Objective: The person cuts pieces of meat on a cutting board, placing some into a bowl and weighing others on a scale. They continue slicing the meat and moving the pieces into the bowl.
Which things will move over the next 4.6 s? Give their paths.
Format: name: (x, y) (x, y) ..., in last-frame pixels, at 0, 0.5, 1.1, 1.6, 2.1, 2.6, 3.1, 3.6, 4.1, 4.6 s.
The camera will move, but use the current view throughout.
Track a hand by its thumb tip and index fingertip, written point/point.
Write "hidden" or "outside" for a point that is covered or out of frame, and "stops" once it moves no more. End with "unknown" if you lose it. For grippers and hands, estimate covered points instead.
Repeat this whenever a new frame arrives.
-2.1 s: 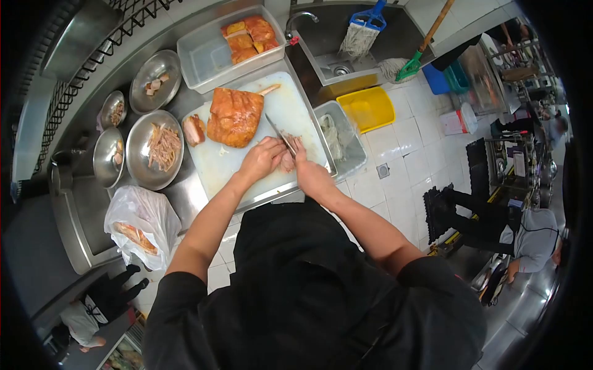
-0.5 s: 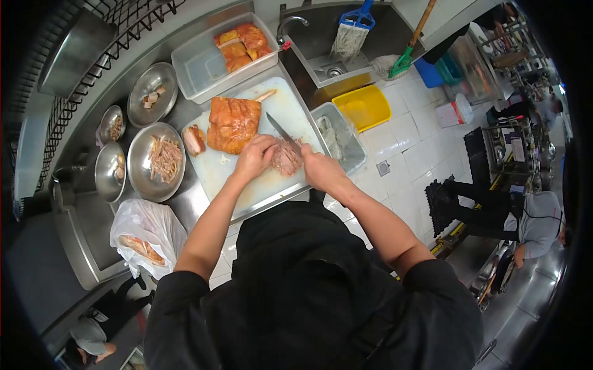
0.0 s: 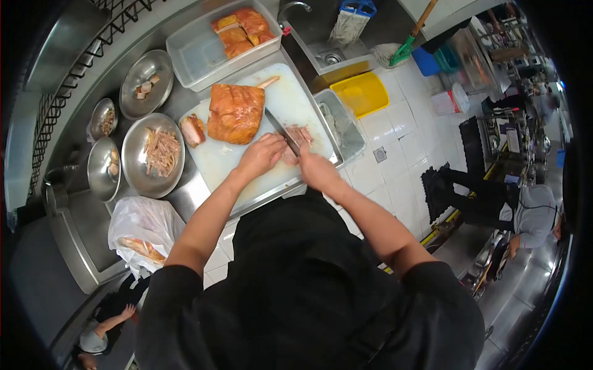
large kitchen knife: (284, 134) (282, 136) (280, 136) (279, 136) (275, 139) (278, 135) (292, 136) (304, 155) (242, 154) (292, 120)
bunch of pink meat strips: (296, 143) (296, 140) (296, 139) (296, 139) (296, 139) (296, 139) (289, 143) (287, 136) (214, 149) (150, 165)
left hand: (280, 148)/(284, 142) (279, 149)/(282, 144) (276, 152)/(279, 147) (271, 147)/(274, 144) (267, 150)/(271, 147) (263, 151)/(270, 147) (303, 150)/(271, 124) (297, 129)/(278, 121) (198, 121)/(186, 115) (169, 122)/(156, 118)
right hand: (308, 161)/(308, 149) (299, 166)/(302, 158) (295, 168)/(298, 158) (295, 162)/(296, 151) (286, 165)/(289, 156) (282, 155)/(289, 146) (314, 162)/(316, 155) (306, 168)/(306, 166) (249, 164)/(250, 154) (299, 148)/(306, 145)

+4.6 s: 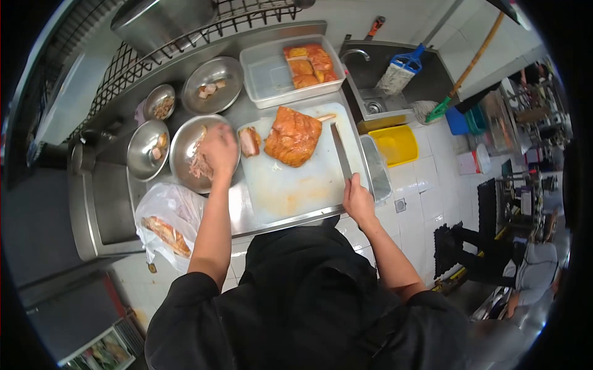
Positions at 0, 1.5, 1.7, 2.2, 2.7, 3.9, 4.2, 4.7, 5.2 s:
large kitchen knife: (342, 155) (348, 166) (348, 164) (353, 160) (327, 156) (315, 163) (312, 160) (302, 153) (322, 167)
large orange pork slab: (293, 136) (293, 174) (295, 170) (323, 170) (314, 167) (315, 164) (314, 164) (314, 162) (326, 168)
left hand: (233, 127)/(220, 120) (282, 176)/(267, 148) (288, 173)/(267, 150) (314, 186)/(293, 171) (305, 176)/(293, 157) (302, 160)/(300, 155) (303, 159)/(301, 155) (302, 161)/(301, 156) (311, 150)/(308, 145)
right hand: (343, 181)/(349, 179) (360, 188)/(358, 183) (358, 186)/(355, 181) (361, 185)/(363, 175) (347, 182)/(348, 174) (342, 195)/(341, 188) (337, 191)/(339, 183) (331, 181)/(329, 173) (332, 185)/(336, 178)

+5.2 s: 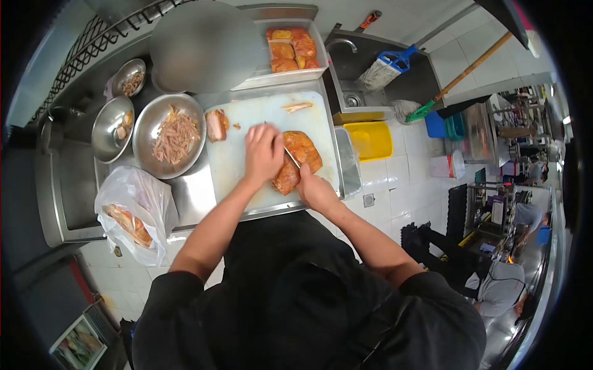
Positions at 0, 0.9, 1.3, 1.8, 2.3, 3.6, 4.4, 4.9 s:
large kitchen knife: (292, 158) (299, 165) (291, 152) (291, 155) (308, 157) (287, 164) (300, 151) (312, 165)
large orange pork slab: (296, 160) (296, 160) (293, 151) (295, 154) (304, 140) stops
orange-skinned pork piece: hidden hidden hidden hidden (296, 177) (285, 170) (246, 169) (238, 170)
small meat trimming: hidden hidden hidden hidden hidden hidden (281, 151) (292, 172)
left hand: (281, 140)/(279, 135) (301, 139)/(300, 124) (278, 178)/(288, 155) (270, 177)/(276, 157) (272, 174)/(285, 146) (259, 174)/(270, 158) (252, 174)/(257, 161) (289, 173)/(288, 162)
right hand: (301, 179)/(305, 172) (310, 184)/(319, 180) (311, 176)/(319, 170) (313, 177)/(321, 170) (330, 184)/(336, 180) (307, 190)/(315, 189) (318, 180)/(328, 175) (333, 190)/(339, 185)

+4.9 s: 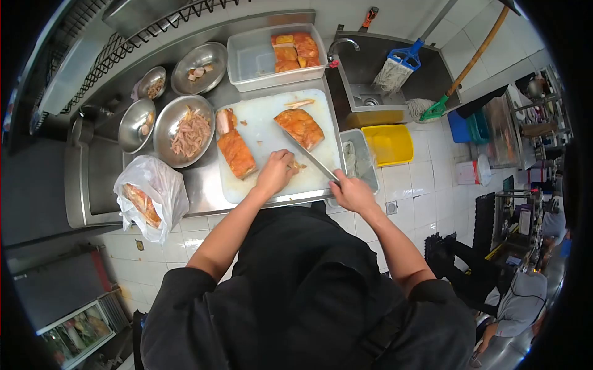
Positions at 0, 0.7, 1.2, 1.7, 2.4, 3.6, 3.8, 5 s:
large kitchen knife: (311, 157) (286, 153) (281, 144) (276, 147) (295, 149) (283, 171) (241, 153) (279, 155)
small meat trimming: (294, 165) (293, 164) (290, 164) (282, 160) (290, 163) (255, 152) (196, 127) hidden
left hand: (291, 166)/(291, 155) (284, 168)/(289, 164) (281, 167)/(287, 164) (275, 159)/(280, 156) (281, 163)/(286, 160) (260, 155)/(247, 140) (211, 130)/(200, 122) (251, 176)/(240, 155)
right hand: (332, 182)/(340, 178) (308, 175)/(309, 172) (302, 167)/(301, 162) (299, 167)/(297, 161) (313, 174)/(315, 168) (297, 189)/(299, 180) (260, 166)/(265, 159) (295, 187)/(301, 181)

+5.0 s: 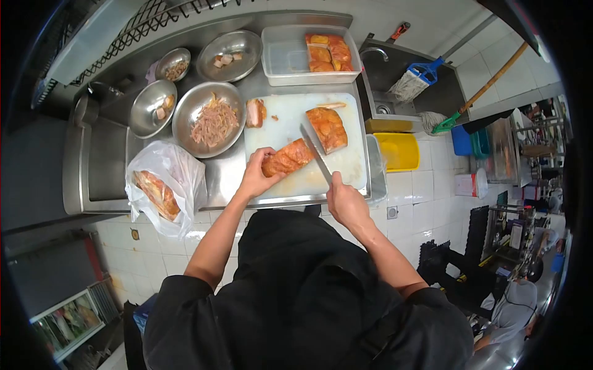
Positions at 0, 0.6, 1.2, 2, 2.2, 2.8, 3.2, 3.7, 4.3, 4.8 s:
large kitchen knife: (317, 154) (291, 163) (328, 154) (325, 157) (303, 159) (286, 164) (286, 165) (283, 164) (283, 159) (333, 153)
orange-skinned pork piece: (287, 159) (283, 158) (267, 142) (290, 158) (286, 161) (281, 161) (280, 163) (284, 161) (277, 166) (275, 171)
orange-skinned pork chunk: hidden hidden hidden hidden hidden hidden hidden hidden (293, 149) (292, 122)
left hand: (282, 173)/(272, 151) (284, 175)/(276, 149) (253, 138)/(269, 134) (290, 175)/(279, 143) (286, 175)/(271, 153) (279, 177)/(269, 153) (272, 177)/(258, 155) (282, 172)/(274, 154) (285, 173)/(275, 155) (304, 132)/(292, 108)
right hand: (330, 188)/(336, 182) (311, 197)/(316, 190) (338, 181)/(344, 177) (336, 184)/(341, 178) (322, 191)/(325, 182) (306, 200)/(311, 190) (306, 200)/(311, 188) (309, 193)/(309, 188) (305, 184)/(305, 179) (343, 183)/(351, 180)

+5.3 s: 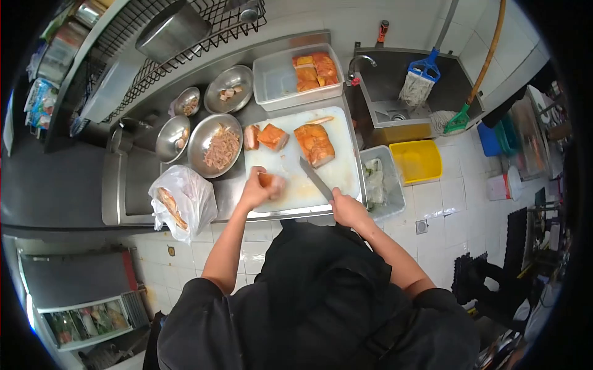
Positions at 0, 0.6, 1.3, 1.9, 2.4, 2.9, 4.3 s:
orange-skinned pork piece: (272, 185) hidden hidden hidden outside (284, 65) (274, 54)

